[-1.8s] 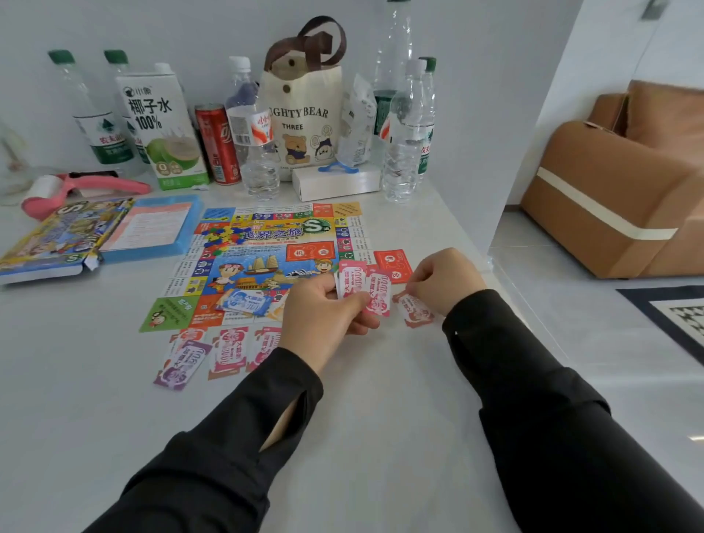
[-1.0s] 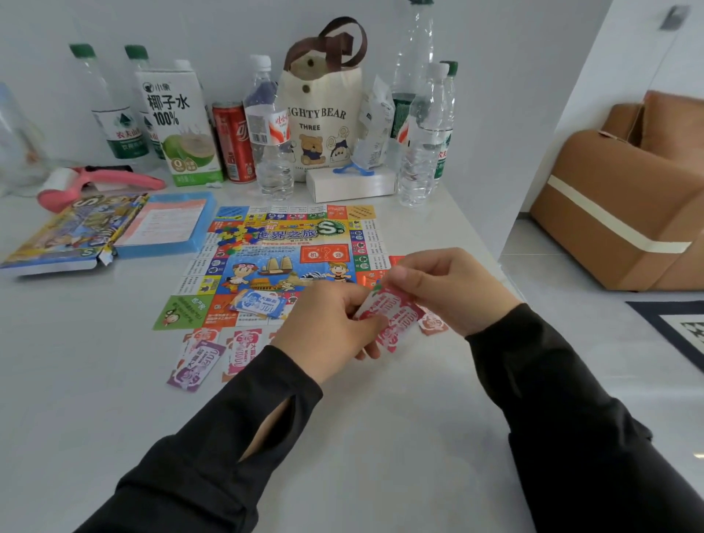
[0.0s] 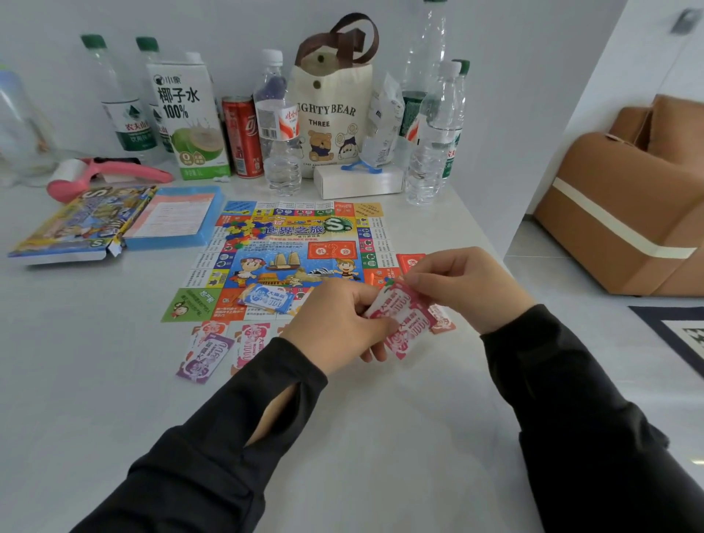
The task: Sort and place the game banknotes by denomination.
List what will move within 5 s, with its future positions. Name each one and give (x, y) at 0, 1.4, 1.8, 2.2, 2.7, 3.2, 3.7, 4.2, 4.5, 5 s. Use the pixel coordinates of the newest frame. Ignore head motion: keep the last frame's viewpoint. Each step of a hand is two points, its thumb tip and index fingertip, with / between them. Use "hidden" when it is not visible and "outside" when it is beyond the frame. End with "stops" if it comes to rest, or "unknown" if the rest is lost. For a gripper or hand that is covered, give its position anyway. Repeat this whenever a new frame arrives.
stack of game banknotes: (394, 314) (354, 278) (305, 273) (294, 270) (299, 293) (300, 299) (298, 300) (296, 296) stops
pink game banknote: hidden (373, 290) (323, 291) (310, 285) (318, 305) (319, 305) (321, 300) (319, 298) (326, 299) (329, 297)
left hand: (399, 318)/(406, 324) (361, 289)/(365, 287) (320, 288)/(320, 285) (308, 285)/(324, 287) (315, 284)/(318, 299) (325, 291)/(333, 305) (323, 291)/(331, 311) (321, 291)/(329, 306) stops
right hand: (399, 275)/(399, 291) (413, 245)/(403, 258) (340, 276)/(339, 293) (322, 281)/(312, 294) (336, 292)/(337, 300) (334, 294)/(340, 303) (336, 290)/(333, 302) (339, 284)/(322, 291) (337, 278)/(324, 285) (340, 279)/(322, 292)

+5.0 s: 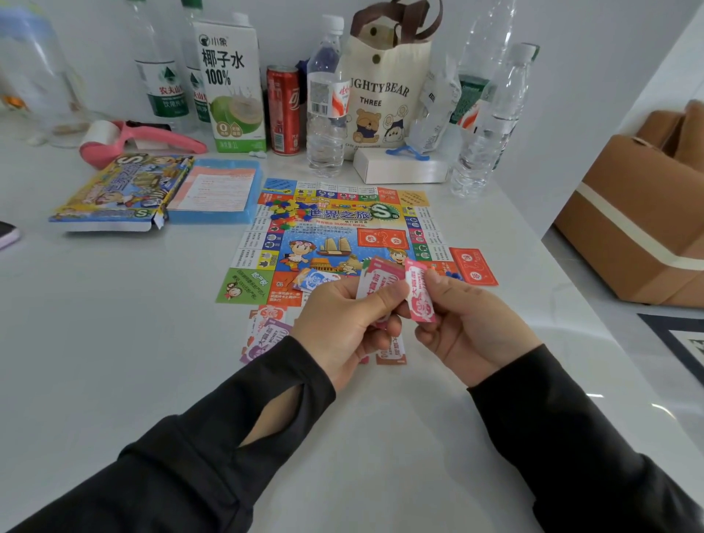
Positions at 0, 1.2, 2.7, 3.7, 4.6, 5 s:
stack of game banknotes: (378, 284) (347, 261) (218, 242) (216, 230) (218, 233) (220, 234)
pink game banknote: (419, 291) (400, 329) hidden (353, 338) stops
purple game banknote: (266, 340) (266, 340) (266, 340) hidden (273, 321) (290, 286)
pink game banknote: hidden (372, 265) (243, 244) (240, 231) (244, 234) (245, 234)
left hand: (407, 282)/(410, 300) (354, 258)/(356, 279) (229, 237)/(227, 256) (222, 225)/(225, 245) (226, 226)/(230, 246) (229, 228)/(231, 248)
right hand: (417, 272)/(399, 284) (401, 298)/(409, 321) (262, 339)/(298, 311) (263, 315)/(280, 333) (252, 317)/(253, 307) (261, 303)/(250, 294)

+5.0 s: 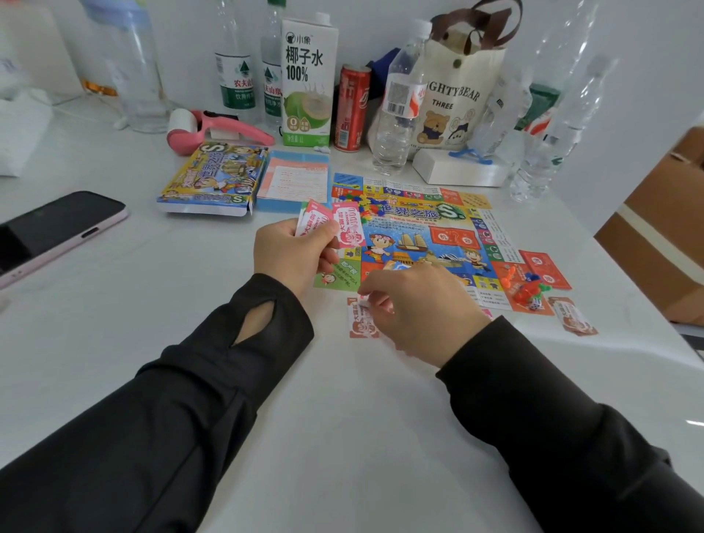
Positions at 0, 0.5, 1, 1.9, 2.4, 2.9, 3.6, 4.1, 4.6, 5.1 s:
stack of game banknotes: (326, 223) (328, 222) (342, 231) (375, 249) (374, 250) (355, 242) (334, 229) (345, 239) (366, 258) (374, 272)
purple game banknote: (391, 276) (413, 236) (420, 280) hidden hidden (414, 272) stops
pink game banknote: (349, 224) (352, 223) (368, 234) (419, 256) (420, 254) (432, 248) (361, 314) (369, 324) stops
red-orange game banknote: hidden hidden hidden hidden hidden (384, 251) (361, 236) (372, 247) (423, 261) (474, 230)
left hand: (333, 218)/(336, 236) (336, 217)/(337, 237) (350, 224)/(351, 243) (400, 255)/(403, 262) (403, 252)/(401, 265) (370, 236)/(368, 254) (346, 221)/(345, 244) (359, 231)/(357, 249) (391, 254)/(394, 267) (378, 261)/(400, 262)
right hand: (366, 290)/(350, 281) (437, 221)/(421, 216) (410, 266)/(398, 270) (416, 256)/(410, 268) (418, 251)/(398, 263) (431, 245)/(430, 255) (354, 296)/(376, 311) (410, 249)/(416, 281) (424, 251)/(431, 270) (473, 226)/(476, 237)

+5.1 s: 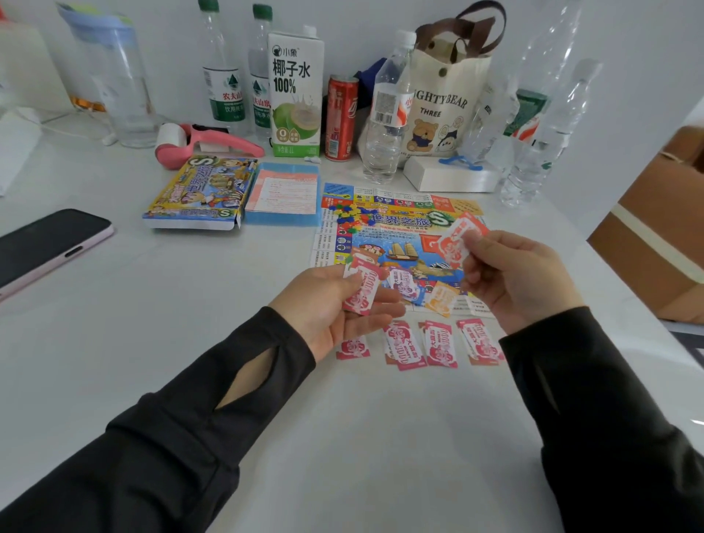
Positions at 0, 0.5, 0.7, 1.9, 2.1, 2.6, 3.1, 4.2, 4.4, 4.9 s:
stack of game banknotes: (362, 285) (375, 289) (373, 287) (363, 264) (366, 265) (372, 274) (339, 249) (356, 267) (370, 273) (370, 271)
red-orange game banknote: (461, 240) (478, 225) (435, 252) (388, 279) (394, 282) (395, 290) (363, 263) (378, 279) (378, 281) (378, 285)
pink game banknote: hidden hidden hidden hidden hidden hidden (438, 244) (416, 289) (402, 296) (399, 293)
left hand: (366, 274)/(388, 274) (384, 283)/(396, 281) (383, 277)/(394, 276) (385, 272)/(380, 253) (391, 277)/(388, 254) (394, 283)/(392, 263) (356, 254)/(353, 240) (377, 267)/(371, 255) (392, 283)/(392, 270) (392, 272)/(394, 267)
right hand: (460, 235)/(463, 247) (482, 219)/(484, 235) (439, 247)/(446, 261) (405, 252)/(401, 276) (409, 259)/(402, 278) (400, 270)/(398, 280) (456, 236)/(454, 238) (419, 263)/(420, 275) (408, 271)/(410, 284) (396, 276)/(404, 292)

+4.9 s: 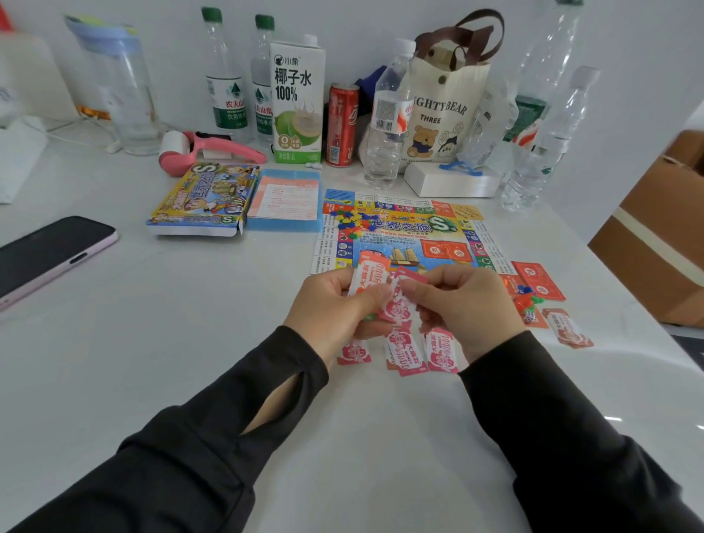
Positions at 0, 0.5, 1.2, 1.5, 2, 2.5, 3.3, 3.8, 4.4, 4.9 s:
stack of game banknotes: (371, 277) (363, 283) (352, 276) (357, 276) (339, 271) (335, 265) (359, 274) (363, 275) (369, 280) (359, 272)
red-orange game banknote: (379, 291) (378, 295) (385, 292) (388, 291) (436, 268) hidden hidden hidden hidden hidden
pink game banknote: (399, 299) (405, 297) (388, 306) (407, 299) (450, 267) (402, 287) hidden hidden hidden hidden
yellow-orange game banknote: hidden hidden hidden hidden (368, 281) (361, 273) (388, 285) (397, 278) (401, 285) (388, 287)
left hand: (393, 278)/(394, 273) (382, 276)/(384, 277) (384, 270)/(379, 267) (379, 276)/(381, 276) (357, 262)/(356, 258) (353, 260)/(356, 257) (381, 274)/(383, 274) (384, 275)/(395, 273) (391, 285)/(400, 282) (384, 274)/(384, 275)
right hand: (397, 282)/(405, 298) (401, 286)/(406, 295) (387, 291)/(391, 291) (408, 280)/(412, 287) (457, 260)/(460, 257) (408, 268)/(410, 271) (397, 271)/(396, 280) (410, 268)/(402, 278) (404, 270)/(401, 280) (399, 273)/(398, 282)

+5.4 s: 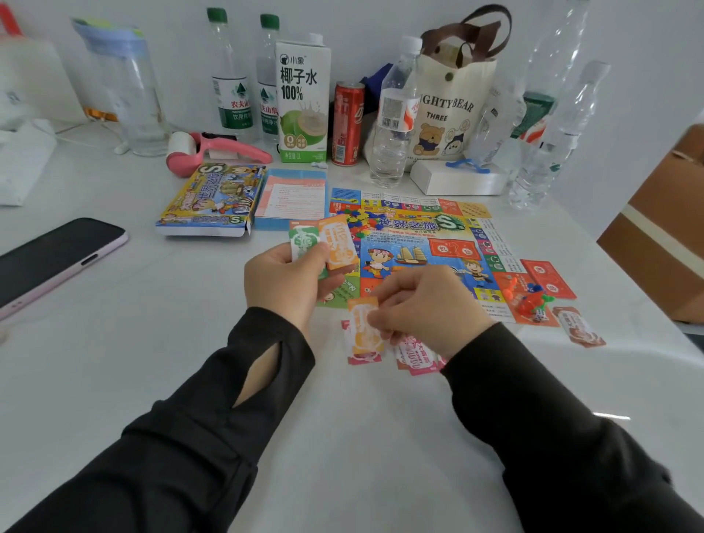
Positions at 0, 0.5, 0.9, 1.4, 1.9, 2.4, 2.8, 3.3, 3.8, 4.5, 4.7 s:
stack of game banknotes: (308, 243) (311, 244) (354, 264) (374, 272) (368, 270) (361, 265) (366, 267) (382, 278) stops
yellow-orange game banknote: (365, 326) (363, 335) (369, 343) stops
yellow-orange game banknote: (339, 243) (342, 244) (385, 269) (414, 276) (403, 282) (412, 334) (411, 348) stops
yellow-orange game banknote: (453, 303) (453, 303) hidden hidden hidden hidden hidden (447, 304) (448, 303) (464, 343) (458, 352)
left hand: (328, 239)/(335, 242) (330, 240)/(337, 241) (377, 262)/(379, 263) (401, 269)/(407, 265) (392, 265)/(394, 269) (366, 255)/(368, 265) (370, 257)/(370, 265) (387, 268)/(390, 270) stops
right hand: (368, 320)/(368, 309) (348, 319)/(360, 301) (406, 245)/(409, 271) (409, 262)/(407, 280) (403, 264)/(405, 292) (402, 310)/(423, 329) (394, 325)/(430, 335) (445, 287)/(450, 272) (440, 292)/(453, 281) (449, 325)/(447, 317) (436, 336)/(442, 328)

